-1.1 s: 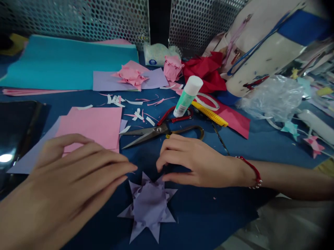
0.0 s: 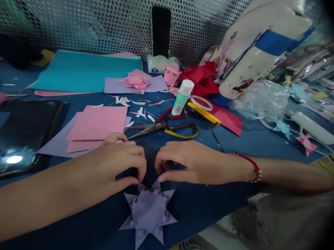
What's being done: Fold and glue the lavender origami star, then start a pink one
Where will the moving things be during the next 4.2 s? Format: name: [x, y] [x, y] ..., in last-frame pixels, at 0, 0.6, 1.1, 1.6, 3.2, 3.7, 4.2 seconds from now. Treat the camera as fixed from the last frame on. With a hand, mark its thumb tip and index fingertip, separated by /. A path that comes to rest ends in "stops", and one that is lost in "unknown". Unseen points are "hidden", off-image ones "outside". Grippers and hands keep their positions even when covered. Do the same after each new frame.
lavender origami star: [149, 210] [152, 199] [152, 190] [154, 188] [156, 184] [157, 179] [154, 171]
left hand: [134, 176]/[137, 183] [146, 181]/[151, 163] [144, 174]/[151, 161] [151, 174]/[154, 157] [148, 179]/[151, 154] [148, 174]/[153, 154] unknown
right hand: [156, 184]/[159, 176] [159, 177]/[160, 178] [156, 172]/[160, 176] [155, 172]/[160, 171] [160, 168]/[160, 174] [160, 165]/[160, 170] [158, 158]/[164, 159]

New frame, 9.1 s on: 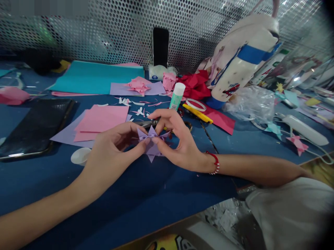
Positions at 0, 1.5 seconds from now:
lavender origami star: [152, 142] [148, 136]
left hand: [150, 139]/[148, 136] [143, 132]/[144, 132]
right hand: [156, 137]/[149, 121] [154, 133]/[148, 113]

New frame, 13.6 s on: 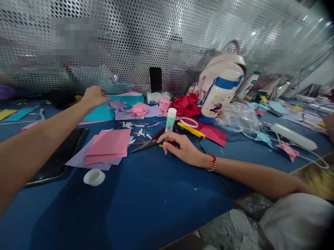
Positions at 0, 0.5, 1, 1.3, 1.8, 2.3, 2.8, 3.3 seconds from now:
lavender origami star: [117, 106] hidden hidden hidden [116, 107] [116, 107] [110, 108] [103, 108]
pink origami star: [139, 110] [143, 111] [144, 110] [141, 109] [81, 101] [28, 104] [28, 110] [20, 121]
white and green glue stick: [171, 120] [171, 120] [171, 120] [171, 120] [171, 120] [171, 120] [164, 121] [157, 122]
left hand: [121, 94]/[119, 92] [143, 105]/[142, 102] [144, 103]/[142, 101] [138, 100]/[136, 98] [87, 96]/[89, 99] [55, 104]/[46, 106] [55, 109]/[47, 111] [72, 118]/[57, 121]
right hand: [163, 144]/[157, 144] [163, 145]/[157, 146] [164, 146]/[158, 148] [163, 146]/[157, 148] [150, 141]/[147, 138] [117, 115]/[116, 107] [119, 114]/[119, 107] [139, 113]/[141, 108]

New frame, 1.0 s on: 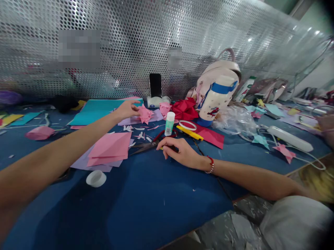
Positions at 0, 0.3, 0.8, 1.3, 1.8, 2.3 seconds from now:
lavender origami star: hidden hidden [117, 112] [117, 112] [112, 113] [106, 113]
pink origami star: [145, 115] [142, 113] [83, 108] [31, 111] [29, 117] [16, 128]
white and green glue stick: [170, 124] [170, 124] [170, 124] [170, 124] [162, 125] [154, 126]
left hand: [144, 107]/[143, 106] [139, 105]/[137, 103] [91, 102]/[93, 105] [62, 110]/[55, 112] [62, 114]/[55, 116] [78, 123]/[64, 126]
right hand: [163, 148]/[157, 151] [163, 148]/[157, 151] [150, 144]/[147, 141] [118, 119]/[117, 112] [121, 118]/[121, 111] [140, 117]/[141, 112]

